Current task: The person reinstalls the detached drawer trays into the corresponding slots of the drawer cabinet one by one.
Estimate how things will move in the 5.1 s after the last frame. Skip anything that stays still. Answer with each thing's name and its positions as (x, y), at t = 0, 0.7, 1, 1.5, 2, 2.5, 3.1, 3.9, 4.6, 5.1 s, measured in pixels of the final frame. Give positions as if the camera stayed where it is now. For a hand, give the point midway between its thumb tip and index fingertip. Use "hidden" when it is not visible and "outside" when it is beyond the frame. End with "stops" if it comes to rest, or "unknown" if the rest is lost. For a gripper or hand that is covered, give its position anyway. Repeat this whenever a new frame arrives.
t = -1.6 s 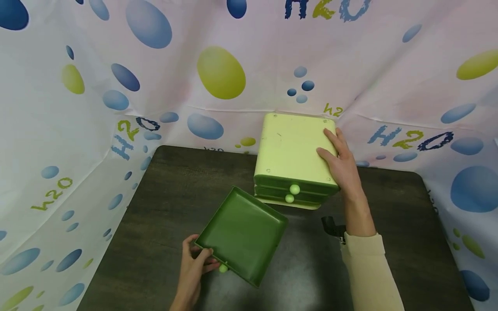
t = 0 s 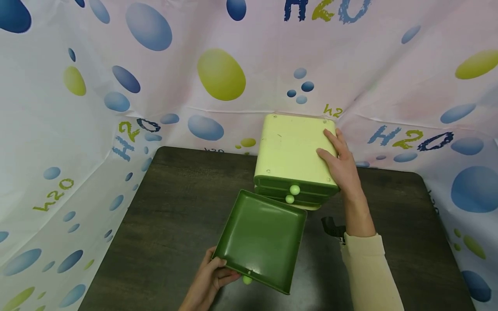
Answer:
dark green drawer tray with a round knob: (261, 240) (268, 244) (270, 241) (277, 242) (281, 242) (281, 240) (283, 240) (286, 239) (286, 237) (286, 233)
left hand: (225, 252) (230, 253) (232, 253) (239, 257) (243, 256) (244, 255) (247, 255) (250, 255) (250, 252) (251, 247)

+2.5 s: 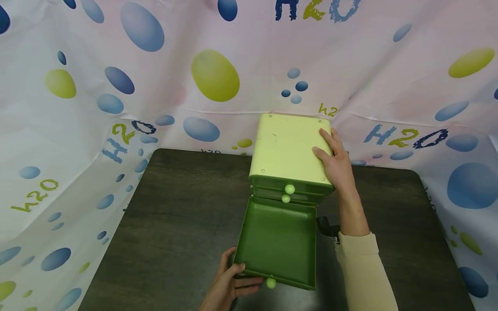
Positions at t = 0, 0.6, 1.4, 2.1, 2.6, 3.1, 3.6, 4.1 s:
dark green drawer tray with a round knob: (278, 241) (280, 241) (283, 239) (283, 238) (283, 234) (284, 231) stops
left hand: (240, 257) (243, 256) (247, 257) (246, 253) (247, 249) (249, 246) (250, 242) (253, 240)

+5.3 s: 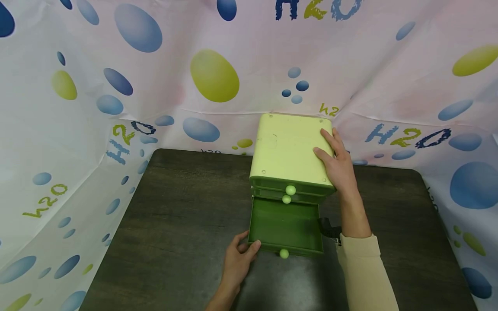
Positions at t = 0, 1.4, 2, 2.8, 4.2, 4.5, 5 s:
dark green drawer tray with a round knob: (286, 225) (285, 222) (285, 219) (285, 216) (284, 212) stops
left hand: (253, 237) (254, 231) (255, 228) (255, 226) (255, 217) (256, 216) (257, 210)

